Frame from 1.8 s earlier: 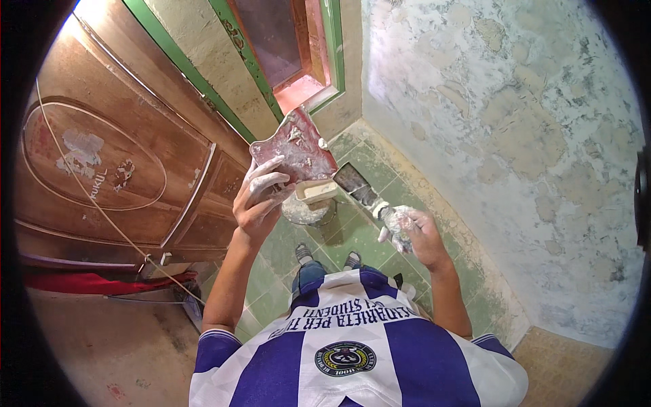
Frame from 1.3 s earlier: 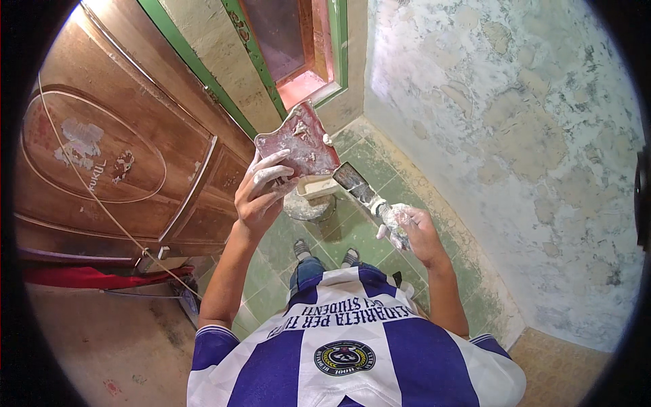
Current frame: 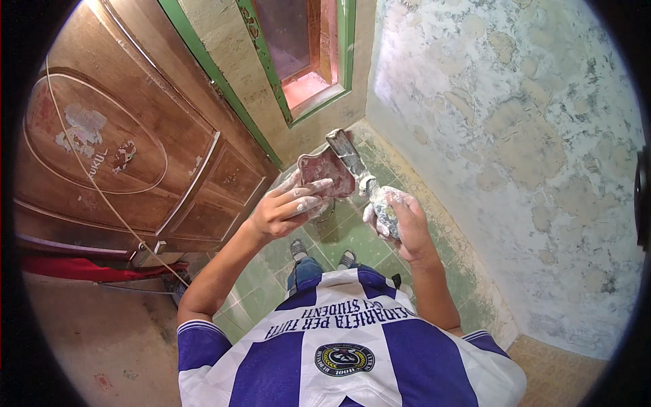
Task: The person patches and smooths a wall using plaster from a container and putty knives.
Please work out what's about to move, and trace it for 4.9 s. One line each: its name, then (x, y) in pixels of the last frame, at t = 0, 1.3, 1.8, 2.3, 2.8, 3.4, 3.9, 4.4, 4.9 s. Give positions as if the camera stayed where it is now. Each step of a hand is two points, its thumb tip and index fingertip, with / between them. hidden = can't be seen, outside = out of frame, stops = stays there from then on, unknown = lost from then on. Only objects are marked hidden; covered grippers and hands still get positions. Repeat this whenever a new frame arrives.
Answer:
red plastic scraper: (327, 174) (315, 172) (282, 157) (292, 146) (295, 153) (220, 129) (209, 140) (200, 128) (196, 131)
metal putty knife: (363, 178) (378, 164) (371, 186) (361, 192) (359, 153) (308, 143) (250, 124) (225, 146) (233, 157)
left hand: (313, 211)/(317, 209) (292, 198)/(290, 198) (267, 185)/(260, 190) (288, 182)/(286, 190) (280, 182)/(274, 187) (206, 157)/(198, 159) (194, 155)/(182, 158) (188, 147)/(180, 149) (188, 153)/(178, 154)
right hand: (387, 194)/(372, 195) (396, 190)/(387, 177) (386, 204)/(386, 190) (385, 206)/(372, 204) (379, 170)/(366, 167) (327, 163)/(324, 155) (267, 133)/(261, 138) (236, 153)/(237, 153) (247, 174)/(247, 157)

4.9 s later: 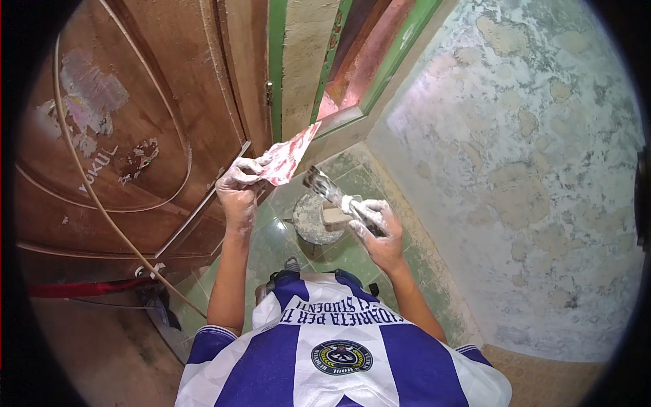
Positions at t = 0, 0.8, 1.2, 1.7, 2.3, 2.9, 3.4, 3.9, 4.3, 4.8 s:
red plastic scraper: (287, 157) (286, 166) (307, 185) (308, 188) (301, 190) (277, 170) (306, 185) (310, 188) (300, 193) (273, 166)
metal putty knife: (341, 201) (342, 197) (345, 180) (341, 182) (329, 192) (360, 195) (346, 186) (340, 194) (331, 198) (349, 217)
left hand: (266, 180)/(257, 183) (261, 190)/(255, 191) (281, 203)/(277, 203) (281, 208)/(279, 209) (272, 202)/(269, 199) (252, 193)/(246, 196) (276, 204)/(270, 205) (281, 208)/(279, 204) (275, 212)/(270, 210) (246, 198)/(246, 200)
right hand: (360, 224)/(365, 207) (354, 221)/(356, 205) (357, 209)/(354, 190) (350, 210)/(350, 190) (336, 222)/(339, 207) (376, 209)/(356, 206) (354, 198)/(336, 206) (351, 200)/(335, 206) (346, 204)/(328, 214) (356, 218)/(345, 223)

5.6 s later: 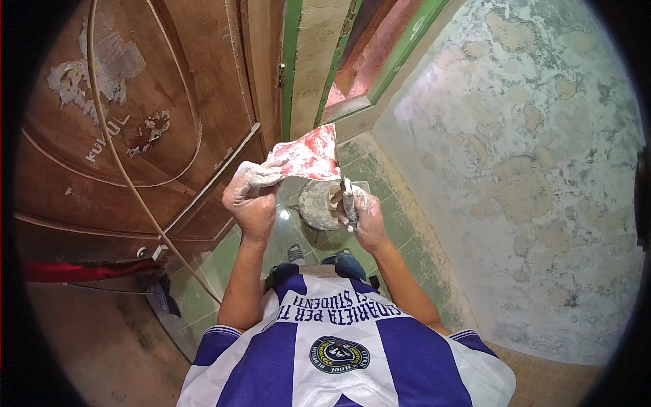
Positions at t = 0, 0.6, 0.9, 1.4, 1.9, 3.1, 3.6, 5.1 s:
red plastic scraper: (308, 156) (270, 130) (289, 136) (295, 160) (288, 162) (270, 175) (284, 166) (413, 167)
metal putty knife: (346, 187) (351, 183) (344, 180) (352, 152) (339, 164) (358, 170) (356, 160) (438, 185)
left hand: (279, 180)/(277, 174) (260, 168)/(262, 170) (283, 173)/(284, 175) (279, 174)/(276, 173) (267, 169)/(260, 162) (262, 166)/(270, 158) (261, 170)/(258, 158) (410, 168)/(403, 165)
right hand: (355, 192)/(337, 201) (370, 203)/(362, 204) (363, 198)/(356, 203) (364, 177)/(359, 171) (364, 188)/(369, 170) (372, 193)/(361, 187) (366, 185)/(361, 179) (441, 192)/(441, 192)

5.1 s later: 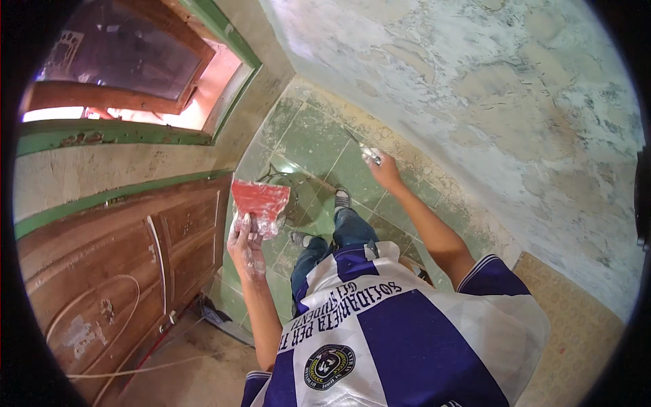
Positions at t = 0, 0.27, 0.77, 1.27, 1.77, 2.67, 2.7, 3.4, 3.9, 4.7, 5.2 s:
red plastic scraper: (259, 203) (246, 210) (193, 224) (190, 247) (213, 239) (250, 261) (250, 262) (250, 257) (240, 228) stops
metal putty knife: (363, 148) (309, 152) (223, 200) (254, 224) (279, 206) (268, 202) (267, 202) (270, 207) (268, 206) stops
left hand: (245, 221)/(243, 211) (237, 230)/(235, 221) (195, 246)/(191, 239) (174, 244)/(179, 240) (200, 236)/(204, 234) (240, 261)/(244, 259) (241, 261)/(244, 260) (240, 253)/(244, 252) (230, 229)/(231, 227) (234, 224)/(235, 221) (233, 225)/(234, 222)
right hand: (369, 158)/(373, 153) (324, 167)/(319, 170) (239, 214)/(246, 214) (262, 234)/(264, 224) (280, 211)/(285, 205) (266, 206)/(272, 200) (266, 206)/(272, 200) (269, 209)/(276, 203) (268, 210)/(274, 203) (262, 207)/(268, 204) (266, 204)/(272, 200)

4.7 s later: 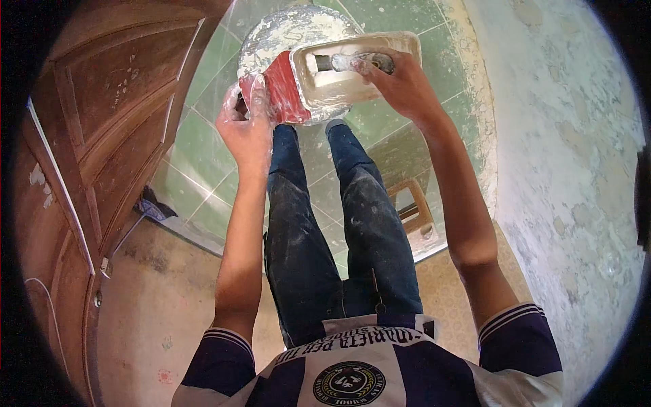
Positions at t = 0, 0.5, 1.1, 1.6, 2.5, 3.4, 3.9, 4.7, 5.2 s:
red plastic scraper: (280, 92) (278, 90) (278, 88) (278, 88) (281, 87) (278, 87) (279, 87) (234, 92) (282, 95)
metal putty knife: (348, 63) (382, 64) (372, 62) (368, 60) (350, 71) (343, 77) (367, 83) (385, 92) (376, 114)
left hand: (258, 85)/(257, 78) (255, 86)/(252, 79) (256, 83)/(255, 79) (256, 82)/(256, 78) (258, 81)/(256, 75) (260, 80)/(258, 73) (262, 79)/(260, 73) (201, 95)/(202, 87) (243, 74)/(242, 64)
right hand: (360, 66)/(364, 63) (401, 68)/(400, 62) (371, 66)/(383, 67) (367, 65)/(374, 60) (351, 85)/(358, 71) (350, 83)/(359, 75) (394, 81)/(388, 85) (434, 108)/(418, 102) (414, 128)/(402, 120)

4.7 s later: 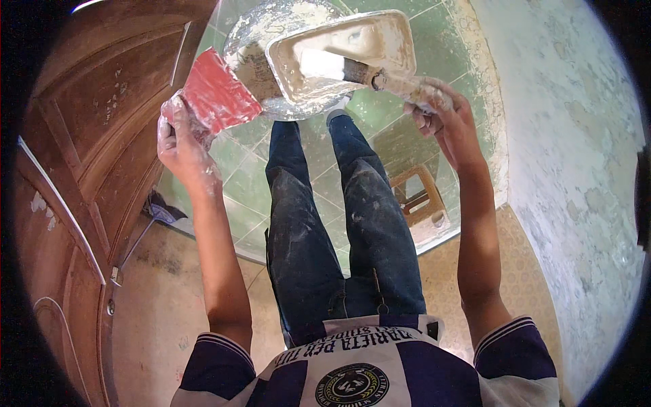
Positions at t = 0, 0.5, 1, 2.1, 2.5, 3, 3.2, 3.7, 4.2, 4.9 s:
red plastic scraper: (215, 96) (264, 93) (284, 89) (283, 97) (273, 100) (271, 99) (281, 91) (258, 93) (260, 87) hidden
metal putty knife: (374, 77) (367, 103) (345, 108) (338, 111) (382, 105) (389, 117) (340, 131) (387, 119) (362, 119) (566, 210)
left hand: (180, 104)/(183, 95) (219, 77)/(219, 66) (244, 60)/(246, 51) (245, 60)/(246, 49) (236, 57)/(238, 48) (230, 58)/(230, 46) (241, 54)/(240, 42) (223, 52)/(224, 40) (224, 36)/(228, 24) (76, 323)/(69, 113)
right hand: (430, 92)/(413, 85) (410, 115)/(396, 107) (379, 127)/(383, 104) (375, 127)/(382, 102) (399, 124)/(404, 96) (407, 129)/(409, 102) (397, 137)/(373, 121) (426, 117)/(400, 115) (409, 120)/(386, 115) (552, 281)/(552, 247)

